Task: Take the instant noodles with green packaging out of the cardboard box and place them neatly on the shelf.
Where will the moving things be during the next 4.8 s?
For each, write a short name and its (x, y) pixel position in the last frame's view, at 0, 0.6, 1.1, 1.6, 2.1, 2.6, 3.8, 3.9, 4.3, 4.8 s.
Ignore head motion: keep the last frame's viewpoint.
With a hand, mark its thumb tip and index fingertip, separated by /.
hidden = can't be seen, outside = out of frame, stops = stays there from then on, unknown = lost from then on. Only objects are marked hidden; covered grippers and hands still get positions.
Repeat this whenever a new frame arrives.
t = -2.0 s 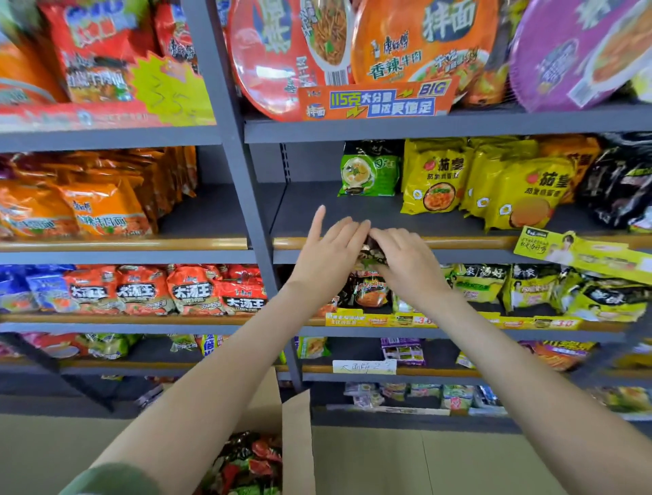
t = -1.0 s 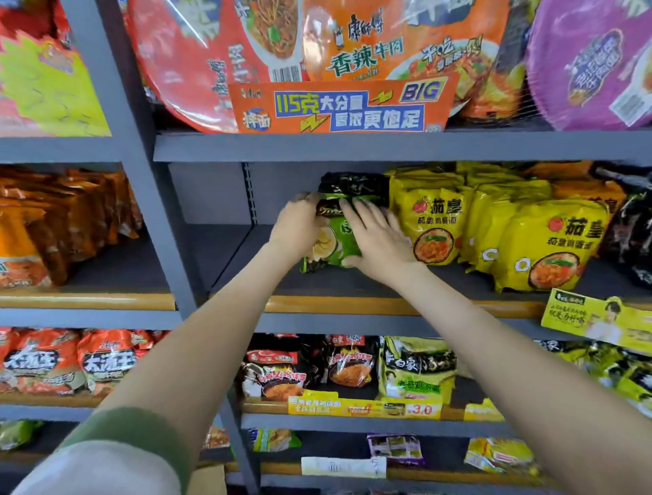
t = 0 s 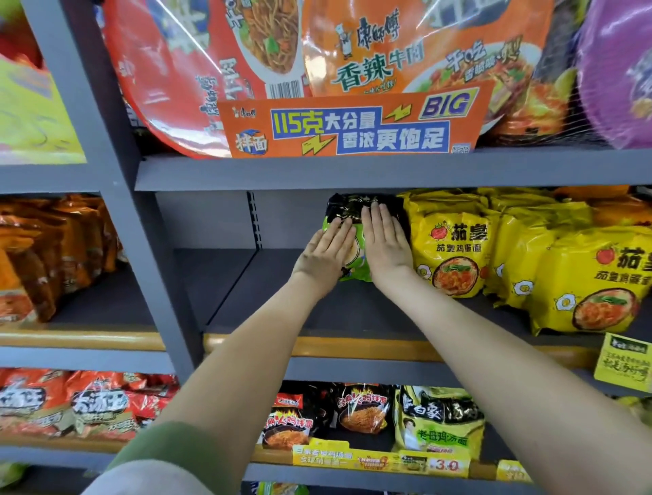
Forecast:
green and black noodle packet: hidden hidden outside outside outside outside outside (243, 473) (364, 343) (346, 276)
left hand: (341, 259)/(350, 220) (329, 338)/(318, 284) outside outside outside outside outside/(149, 494) outside/(195, 458) (333, 367)/(286, 278) (343, 249)/(335, 266)
right hand: (373, 247)/(370, 203) (339, 339)/(352, 283) outside outside outside outside outside/(178, 466) outside/(233, 430) (380, 437)/(373, 298) (345, 338)/(337, 239)

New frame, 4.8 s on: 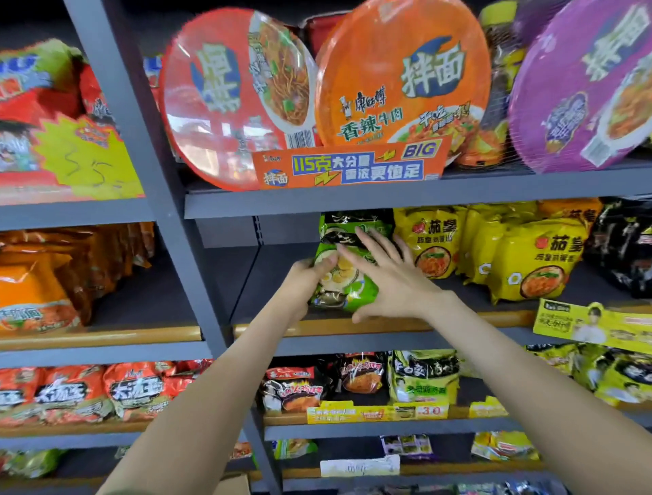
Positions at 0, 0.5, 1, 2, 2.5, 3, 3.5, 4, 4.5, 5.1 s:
green and black noodle packet: (346, 269) (346, 255) (354, 250) (359, 239) stops
left hand: (345, 250)/(336, 261) (339, 248)/(334, 245) (354, 269)/(348, 224) (335, 336)/(319, 288) outside outside outside outside outside outside
right hand: (349, 319)/(339, 242) (353, 280)/(350, 226) (357, 272)/(364, 218) (349, 334)/(350, 276) outside outside outside outside outside outside

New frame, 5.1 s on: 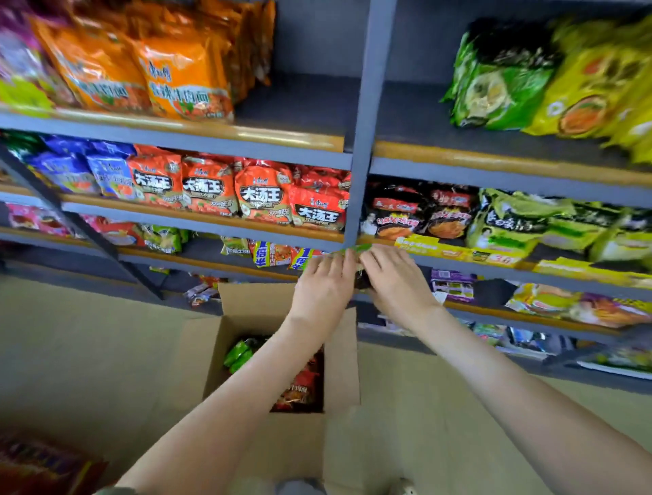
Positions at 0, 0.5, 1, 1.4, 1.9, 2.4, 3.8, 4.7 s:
green and black noodle packet: (360, 267) (595, 166) (556, 107) (538, 97) (528, 91) (524, 91) hidden hidden
left hand: (336, 292)/(343, 266) (547, 186)/(554, 172) (514, 111)/(527, 71) (513, 92)/(522, 41) (494, 116)/(508, 68) (491, 115)/(516, 64) (251, 347)/(240, 324) (245, 373)/(236, 354)
right hand: (376, 296)/(367, 266) (559, 222)/(584, 170) (547, 124)/(564, 81) (531, 98)/(552, 59) (512, 130)/(540, 69) (517, 131)/(546, 64) (327, 330)/(315, 302) (268, 359)/(257, 351)

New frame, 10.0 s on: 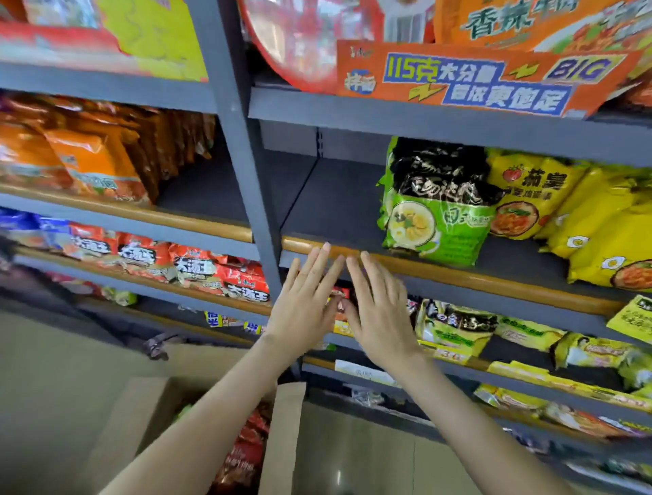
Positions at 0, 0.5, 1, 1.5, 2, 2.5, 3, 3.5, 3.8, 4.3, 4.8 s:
green and black noodle packet: (186, 420) (186, 420) (186, 420) (188, 419) (173, 407) (189, 391) (313, 323) (355, 226) (346, 214) (363, 183) (343, 201)
left hand: (337, 294)/(338, 259) (141, 427)/(141, 411) (163, 433)/(155, 414) (175, 440)/(166, 417) (153, 425)/(153, 409) (137, 419)/(145, 377) (252, 357)/(278, 329) (321, 206)/(335, 168) (334, 195)/(337, 171) (326, 185)/(330, 165) (308, 216)/(332, 180)
right hand: (346, 296)/(354, 256) (199, 428)/(193, 381) (201, 425)/(196, 401) (199, 417)/(191, 412) (166, 407)/(158, 389) (199, 404)/(195, 366) (337, 363)/(329, 322) (373, 263)/(373, 208) (361, 243)/(369, 174) (355, 164)/(384, 160) (347, 184)/(349, 152)

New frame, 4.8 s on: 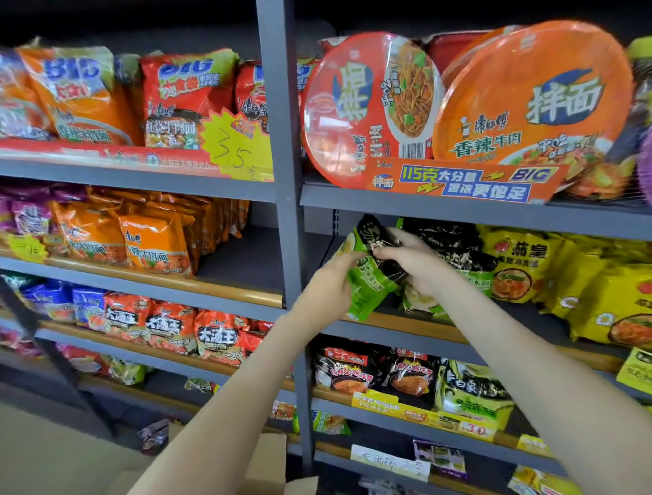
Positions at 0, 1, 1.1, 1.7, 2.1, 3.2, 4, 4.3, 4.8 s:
green and black noodle packet: (367, 267) (369, 274) (363, 269) (355, 264) (355, 242) (360, 220) (363, 220) (363, 222) (361, 229)
left hand: (340, 278)/(359, 249) (329, 266)/(343, 245) (327, 260)/(340, 237) (334, 276)/(338, 255) (349, 242)/(347, 215) (355, 241)/(355, 209) (345, 252)/(358, 221) (353, 257)/(359, 218) (355, 272)/(360, 230)
right hand: (371, 252)/(372, 228) (365, 265)/(370, 241) (364, 278)/(371, 239) (374, 276)/(363, 243) (360, 248)/(362, 216) (368, 225)/(369, 214) (363, 248)/(368, 218) (360, 253)/(368, 219) (367, 256)/(372, 225)

